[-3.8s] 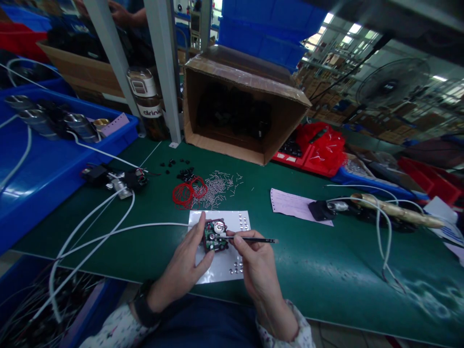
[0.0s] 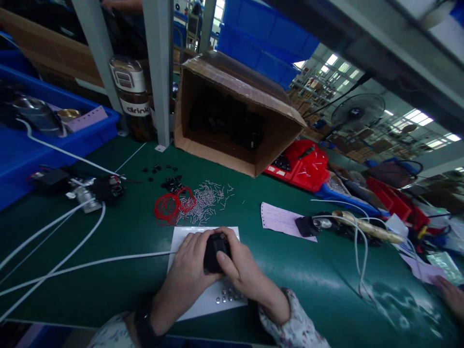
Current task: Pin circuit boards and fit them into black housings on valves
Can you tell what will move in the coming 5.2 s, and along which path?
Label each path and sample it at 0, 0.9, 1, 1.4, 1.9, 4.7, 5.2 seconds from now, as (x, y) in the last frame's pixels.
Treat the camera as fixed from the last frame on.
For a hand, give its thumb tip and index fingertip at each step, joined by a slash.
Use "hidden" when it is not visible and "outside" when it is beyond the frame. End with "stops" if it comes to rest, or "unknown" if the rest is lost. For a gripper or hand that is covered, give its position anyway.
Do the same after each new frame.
valve with circuit board housing and white cable: (212, 255) (194, 268) (195, 267) (195, 268) (193, 270) hidden hidden
black housing cover: (217, 251) (195, 265) (196, 264) (196, 265) (194, 266) hidden hidden
black tweezers: hidden (221, 264) (221, 263) (220, 264) (217, 265) hidden (232, 231)
left hand: (219, 262)/(215, 236) (197, 240)/(196, 252) (196, 240)/(195, 252) (194, 243)/(196, 254) (191, 251)/(195, 254) unknown
right hand: (218, 253)/(215, 233) (195, 281)/(201, 258) (195, 280)/(201, 257) (193, 279)/(195, 259) (190, 280)/(195, 260) (224, 210)/(218, 209) (213, 253)/(213, 246)

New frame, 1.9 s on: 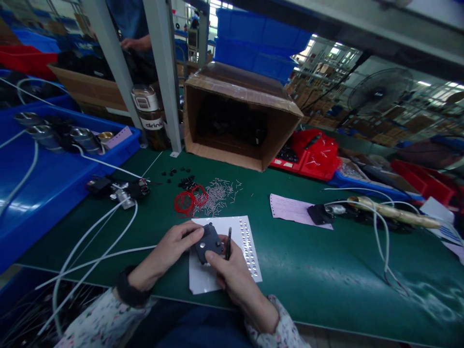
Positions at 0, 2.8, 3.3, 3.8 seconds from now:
valve with circuit board housing and white cable: (208, 246) hidden hidden (227, 235)
black housing cover: (209, 244) hidden hidden (222, 243)
black tweezers: (228, 244) hidden (237, 213) (252, 234)
right hand: (206, 252)/(211, 242) (233, 202)/(228, 201) (221, 228)/(222, 226) (240, 246)/(241, 245)

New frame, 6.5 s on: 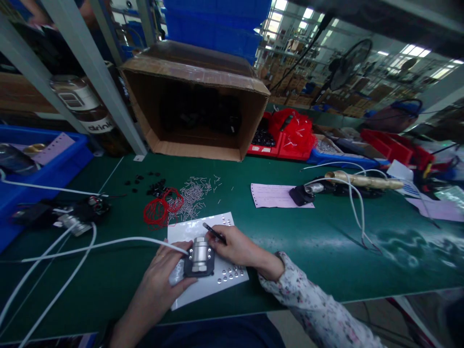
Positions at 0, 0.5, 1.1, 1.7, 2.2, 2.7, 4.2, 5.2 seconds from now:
valve with circuit board housing and white cable: (199, 257) (199, 258) (200, 258) (198, 260) (198, 260) (198, 260) (197, 256) (234, 232)
black housing cover: (199, 272) (199, 272) (199, 271) (198, 273) (198, 273) (198, 273) (199, 269) (221, 239)
black tweezers: (215, 233) (224, 228) (232, 239) (229, 199) (236, 281) (227, 281) (220, 255) hidden
left hand: (194, 274)/(191, 247) (195, 273)/(192, 248) (193, 280)/(190, 248) (181, 187)/(176, 188) (186, 185)/(180, 186) (151, 254)/(152, 252) (189, 281)/(181, 259) (226, 198)/(231, 181)
right hand: (212, 245)/(206, 246) (215, 241)/(212, 240) (220, 242)/(215, 238) (226, 206)/(226, 209) (221, 278)/(220, 280) (225, 277)/(218, 282) (217, 274)/(210, 240) (216, 244)/(227, 225)

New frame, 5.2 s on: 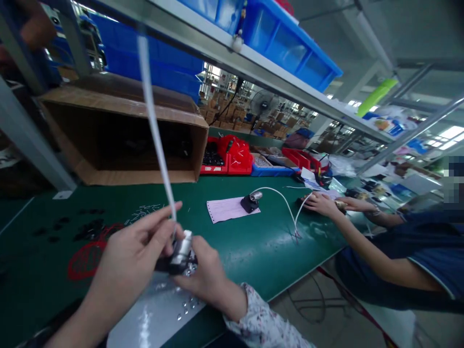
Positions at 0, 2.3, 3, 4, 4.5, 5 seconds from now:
valve with circuit board housing and white cable: (179, 254) (247, 208) stops
black tweezers: hidden (153, 284) (163, 266) (91, 239) (119, 221) (120, 207)
valve with circuit board housing and white cable: hidden (106, 315) (125, 312) (132, 304) stops
left hand: (171, 223)/(178, 207) outside/(96, 290) (137, 328)/(115, 283) (139, 331)/(114, 290) (139, 331)/(119, 286) (137, 330)/(119, 287)
right hand: (171, 277)/(183, 251) (121, 320)/(127, 309) (131, 289)/(138, 288) (103, 241)/(97, 242) (117, 232)/(120, 233) (102, 222)/(108, 225)

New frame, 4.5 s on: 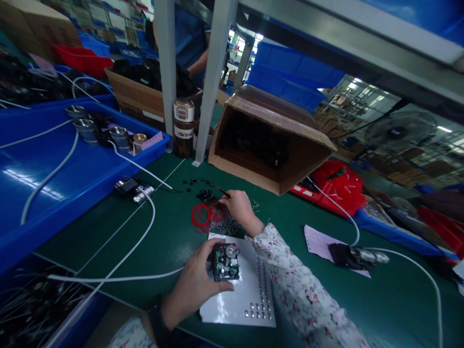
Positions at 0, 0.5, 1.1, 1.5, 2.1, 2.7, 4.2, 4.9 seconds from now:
black tweezers: (224, 193) (236, 185) (293, 205) (316, 233) (289, 227) (295, 216) (261, 254) (256, 234)
valve with circuit board housing and white cable: (225, 262) (225, 262) (225, 261) (225, 256) (241, 258) stops
thin red rubber ring: (220, 212) (225, 209) (268, 228) (307, 248) (286, 245) (296, 237) (244, 252) (239, 244)
left hand: (229, 287)/(222, 242) (227, 285)/(222, 244) (225, 283)/(219, 243) (229, 271)/(220, 239) (244, 279)/(238, 242) (239, 275)/(238, 241) (242, 282)/(241, 245) (240, 281)/(230, 234)
right hand: (221, 201)/(222, 202) (224, 190)/(225, 194) (271, 212)/(274, 218) (302, 234)/(302, 235) (287, 236)/(287, 235) (289, 221)/(289, 223) (253, 256)/(252, 260) (245, 243)/(246, 244)

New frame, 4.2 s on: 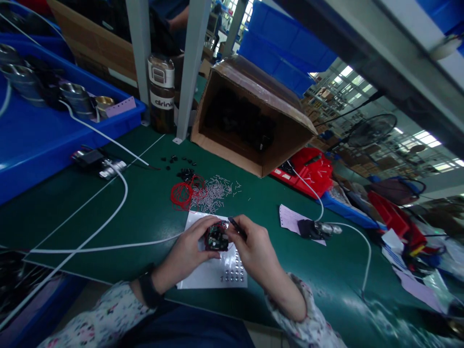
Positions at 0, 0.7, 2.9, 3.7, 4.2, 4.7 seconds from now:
black tweezers: (238, 228) (235, 211) (238, 236) (242, 241) (191, 161) (230, 178)
left hand: (218, 255)/(220, 222) (217, 254)/(210, 212) (214, 222)/(218, 224) (214, 248)/(213, 211) (204, 252)/(210, 220) (219, 263)/(217, 226)
right hand: (230, 231)/(229, 234) (224, 220)/(224, 221) (230, 233)/(219, 231) (230, 245)/(224, 234) (191, 168)/(190, 164) (216, 180)/(218, 184)

